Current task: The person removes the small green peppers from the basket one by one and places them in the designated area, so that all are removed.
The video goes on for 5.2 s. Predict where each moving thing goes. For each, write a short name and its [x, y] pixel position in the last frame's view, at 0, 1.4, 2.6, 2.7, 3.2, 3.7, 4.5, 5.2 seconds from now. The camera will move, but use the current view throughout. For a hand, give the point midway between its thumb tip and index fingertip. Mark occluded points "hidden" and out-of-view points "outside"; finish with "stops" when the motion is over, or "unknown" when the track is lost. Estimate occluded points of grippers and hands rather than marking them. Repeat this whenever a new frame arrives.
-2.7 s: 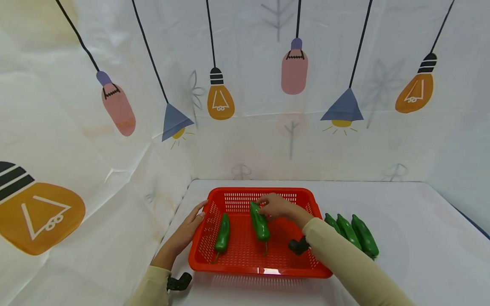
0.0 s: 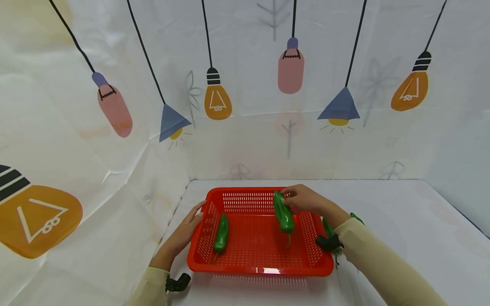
small green pepper: [283, 212] [295, 212] [310, 212] [312, 211] [317, 207] [326, 210] [339, 216] [347, 219]
right hand: [282, 201] [294, 199] [310, 199] [312, 199] [317, 195] [326, 197] [341, 203] [351, 207]

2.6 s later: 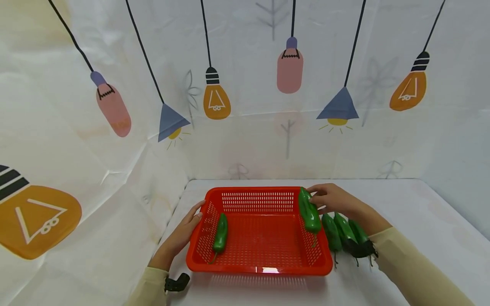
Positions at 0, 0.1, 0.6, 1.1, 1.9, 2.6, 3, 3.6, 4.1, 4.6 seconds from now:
small green pepper: [309, 212] [311, 211] [316, 206] [325, 209] [338, 215] [346, 219] [351, 221] [355, 223] [360, 226] [362, 228]
right hand: [309, 199] [311, 198] [316, 194] [325, 197] [340, 203] [350, 206] [356, 208] [359, 210] [365, 214] [367, 216]

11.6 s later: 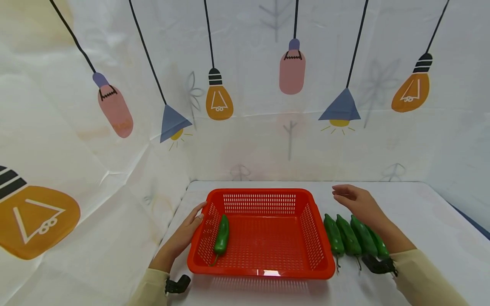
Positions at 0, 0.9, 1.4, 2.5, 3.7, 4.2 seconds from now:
right hand: [337, 194] [326, 192] [323, 189] [308, 184] [280, 189] [269, 194]

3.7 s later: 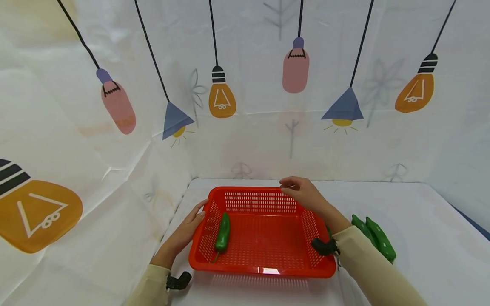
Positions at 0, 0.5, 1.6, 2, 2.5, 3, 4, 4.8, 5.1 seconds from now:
right hand: [282, 188] [271, 193] [254, 201] [251, 203] [244, 207] [239, 212] [230, 219] [226, 224] [225, 225]

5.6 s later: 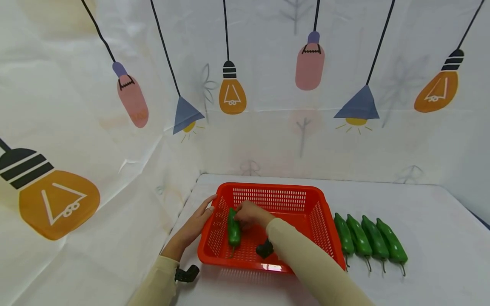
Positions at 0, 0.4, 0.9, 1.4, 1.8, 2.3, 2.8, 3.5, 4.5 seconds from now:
small green pepper: [234, 228] [237, 224] [246, 221] [259, 218] [267, 215] [280, 213] [290, 212] [307, 210] [332, 210]
right hand: [234, 220] [235, 217] [244, 213] [257, 210] [265, 205] [278, 203] [289, 202] [306, 199] [334, 199]

